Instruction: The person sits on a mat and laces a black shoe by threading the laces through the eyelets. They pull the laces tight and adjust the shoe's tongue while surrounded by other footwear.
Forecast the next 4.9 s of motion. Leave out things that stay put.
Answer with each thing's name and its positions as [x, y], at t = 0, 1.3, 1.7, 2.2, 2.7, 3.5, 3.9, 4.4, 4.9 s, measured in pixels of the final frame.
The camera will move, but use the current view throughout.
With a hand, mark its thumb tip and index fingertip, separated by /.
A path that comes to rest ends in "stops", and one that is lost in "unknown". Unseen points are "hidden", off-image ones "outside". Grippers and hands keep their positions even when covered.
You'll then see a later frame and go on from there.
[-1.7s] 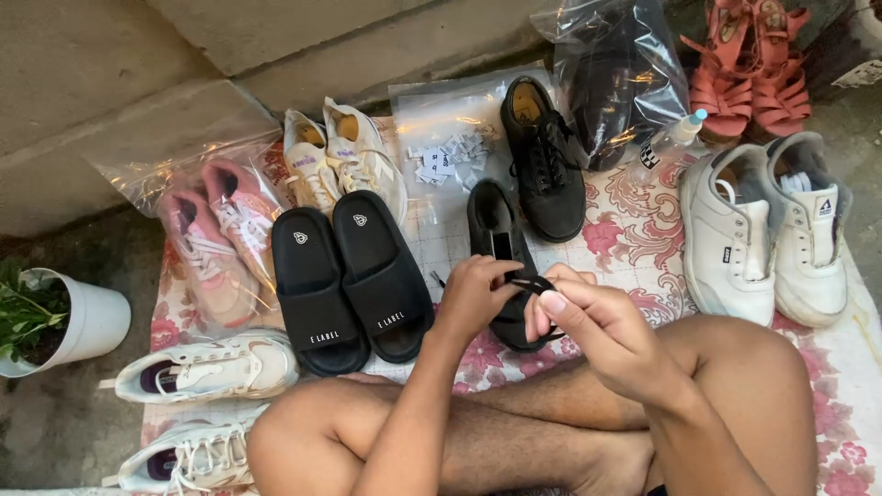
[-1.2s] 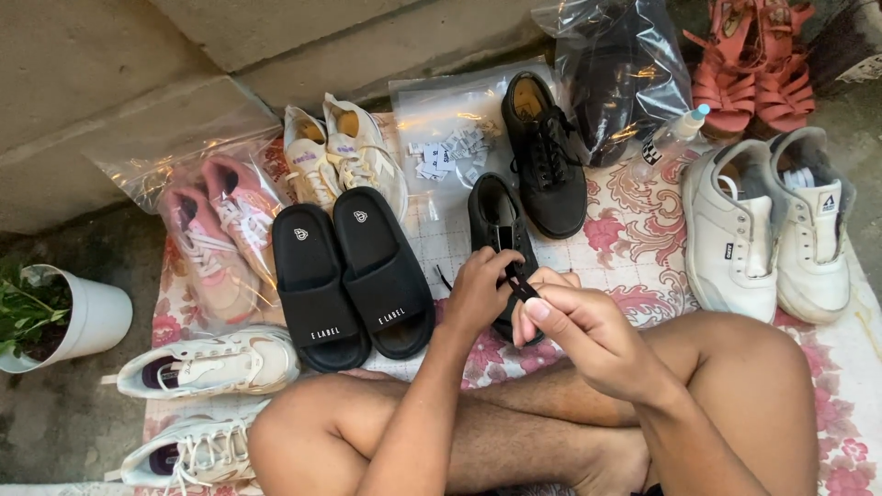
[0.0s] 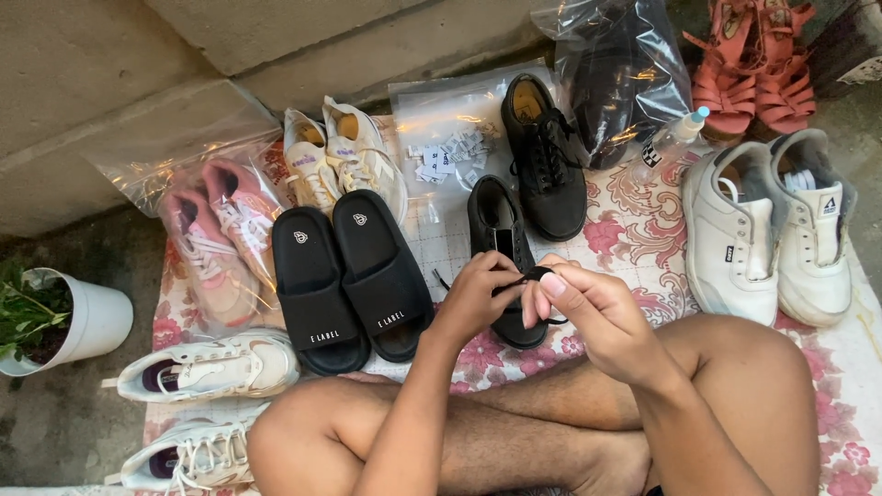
black shoelace: [532, 276] [482, 270] [514, 275] [510, 274] [460, 255] [447, 256] [500, 258] [520, 274] [509, 271]
left hand: [522, 291]/[525, 281] [435, 232]/[432, 225] [479, 282]/[488, 216] [508, 268]/[524, 255] [385, 225]/[409, 197] [363, 218]/[373, 203] [436, 247]/[447, 204] [514, 273]/[523, 271] [494, 246]/[503, 248]
right hand: [550, 279]/[539, 324] [531, 311]/[529, 355] [540, 277]/[539, 323] [521, 279]/[524, 325] [522, 280]/[528, 318] [524, 281]/[536, 304] [559, 256]/[568, 276] [538, 267]/[537, 287] [529, 268]/[530, 290]

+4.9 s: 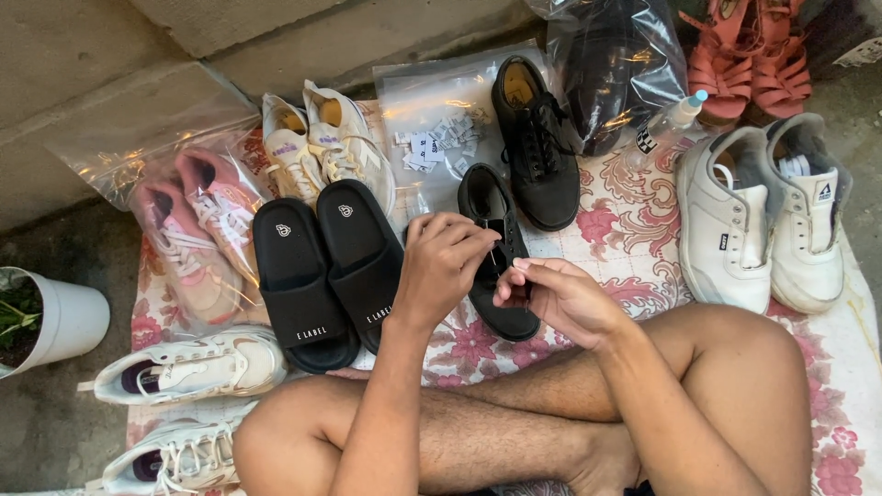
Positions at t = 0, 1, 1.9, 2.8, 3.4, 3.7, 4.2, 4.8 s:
black shoelace: [504, 262] [506, 272] [569, 283] [514, 277] [524, 295] [516, 295] stops
left hand: [489, 236]/[498, 237] [489, 278]/[502, 245] [501, 364]/[488, 367] [501, 281]/[493, 279] [547, 343]/[543, 346] [507, 285]/[503, 304] [470, 274]/[483, 289] [470, 273]/[480, 286]
right hand: [525, 257]/[526, 281] [542, 290]/[542, 318] [657, 224]/[651, 246] [514, 266]/[529, 276] [521, 293]/[520, 294] [525, 295]/[519, 300] [534, 289]/[527, 295] [530, 282]/[519, 287]

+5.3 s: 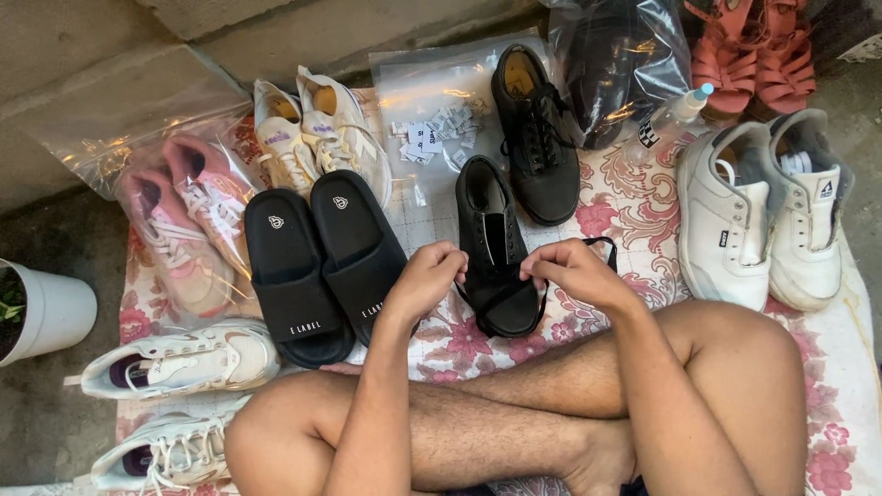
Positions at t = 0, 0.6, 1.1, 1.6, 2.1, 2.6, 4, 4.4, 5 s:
black shoelace: [507, 291] [522, 277] [507, 274] [473, 263] [508, 301] [530, 270] [521, 268] stops
left hand: [460, 261]/[467, 278] [455, 251]/[462, 265] [405, 239]/[409, 254] [311, 228]/[324, 239] [468, 318]/[486, 328] [442, 341]/[443, 355] [480, 291]/[483, 297] [506, 275]/[508, 275] [504, 273]/[503, 275]
right hand: [532, 269]/[522, 280] [555, 290]/[548, 302] [605, 287]/[615, 300] [638, 265]/[639, 241] [500, 322]/[477, 285] [526, 261]/[520, 263] [543, 240]/[540, 239] [528, 255]/[522, 254] [517, 257]/[513, 256]

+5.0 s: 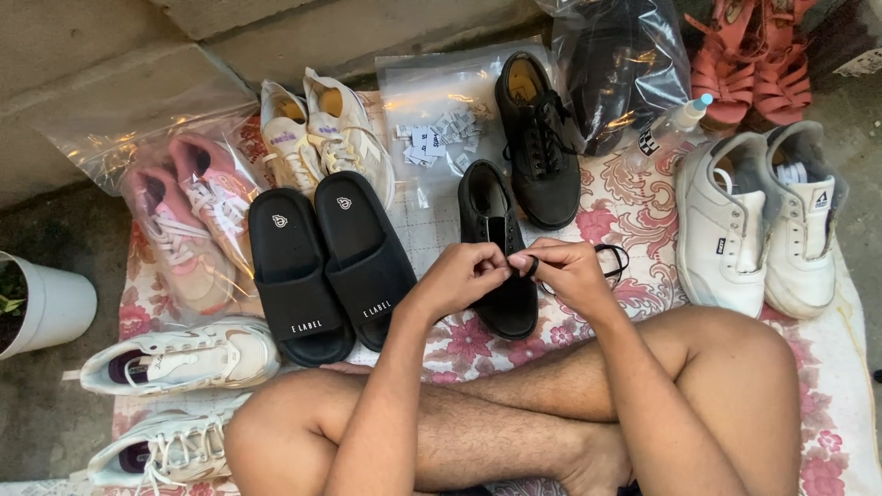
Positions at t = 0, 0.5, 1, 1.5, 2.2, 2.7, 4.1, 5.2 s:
black shoelace: [524, 267] [499, 276] [526, 259] [523, 254] [517, 268] [514, 261] [519, 273] [515, 286]
left hand: [504, 277]/[502, 278] [433, 323]/[426, 322] [507, 269]/[510, 265] [483, 272]/[476, 288] [477, 264]/[475, 265] [497, 273]/[492, 277] [510, 281]/[512, 280] [482, 309]/[484, 329]
right hand: [517, 261]/[513, 261] [536, 241]/[532, 244] [517, 250]/[513, 252] [526, 237]/[522, 252] [520, 257]/[513, 267] [514, 250]/[506, 256] [518, 263]/[524, 281] [535, 264]/[528, 261]

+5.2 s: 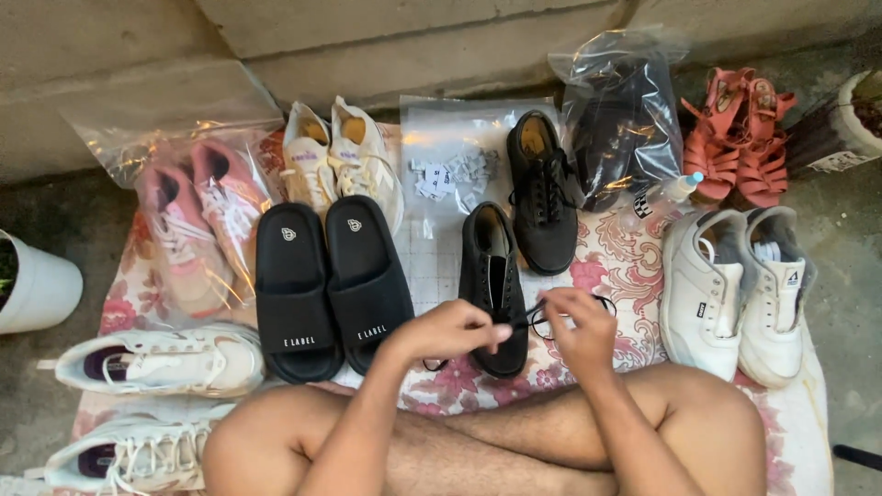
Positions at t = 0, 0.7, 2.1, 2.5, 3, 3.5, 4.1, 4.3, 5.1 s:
black shoelace: [525, 318] [514, 299] [504, 302] [498, 304] [487, 309] [487, 308] [500, 300] [500, 299] [488, 305]
left hand: [494, 336]/[491, 356] [487, 297]/[496, 295] [492, 296]/[502, 301] [484, 291]/[490, 296] [443, 287]/[448, 290] [428, 297]/[431, 304] [487, 295]/[493, 302] [490, 296]/[491, 305] [459, 296]/[456, 311]
right hand: [545, 300]/[539, 296] [513, 299]/[519, 289] [506, 300]/[514, 290] [506, 299]/[512, 293] [509, 302]/[511, 293] [508, 301]/[509, 296] stops

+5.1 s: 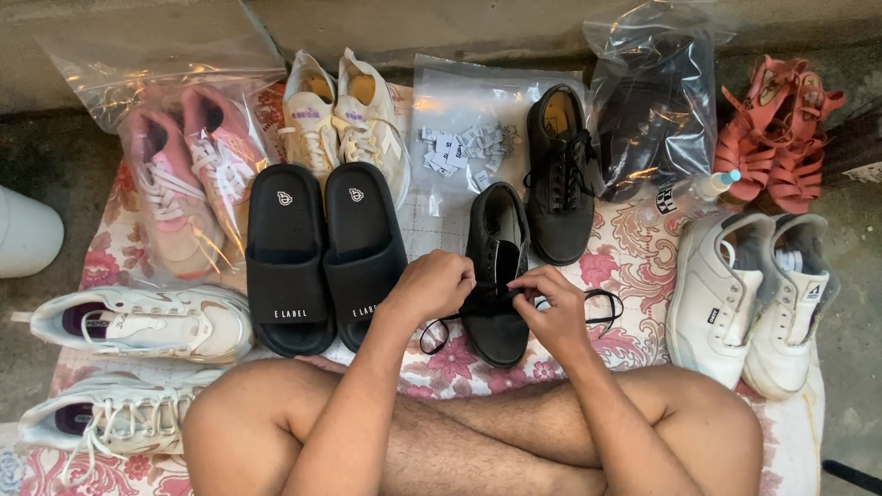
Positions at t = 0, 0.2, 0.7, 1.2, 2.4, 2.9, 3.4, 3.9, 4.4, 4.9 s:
black shoelace: [499, 295] [493, 299] [491, 290] [518, 316] [583, 312] stops
left hand: [464, 279]/[460, 295] [449, 274]/[442, 290] [411, 269]/[410, 266] [488, 278]/[498, 262] [492, 259]/[463, 245] [504, 259]/[459, 248] [484, 270]/[462, 236] [487, 280]/[473, 243] stops
right hand: [518, 293]/[510, 286] [518, 292]/[510, 285] [519, 293]/[509, 285] [539, 335]/[533, 323] [510, 277]/[544, 252] [536, 278]/[519, 276] [527, 267]/[514, 255] [522, 278]/[516, 261] [522, 286]/[515, 271] [519, 282]/[517, 276]

